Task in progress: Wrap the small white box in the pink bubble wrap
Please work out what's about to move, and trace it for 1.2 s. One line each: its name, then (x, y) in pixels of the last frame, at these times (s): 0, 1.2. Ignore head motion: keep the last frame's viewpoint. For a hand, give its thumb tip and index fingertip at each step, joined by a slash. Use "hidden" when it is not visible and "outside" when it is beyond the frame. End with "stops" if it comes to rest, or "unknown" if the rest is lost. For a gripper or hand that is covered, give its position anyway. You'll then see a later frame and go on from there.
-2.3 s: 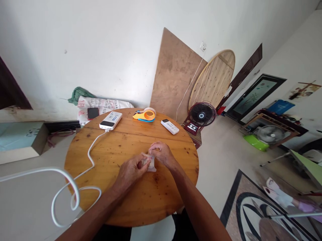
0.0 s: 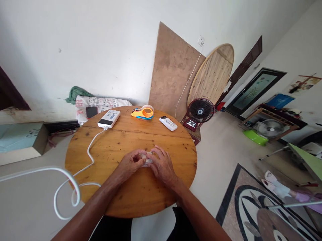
left hand: (147, 158)/(147, 155) (144, 157)/(145, 148)
right hand: (151, 164)/(146, 156) (160, 165)/(159, 158)

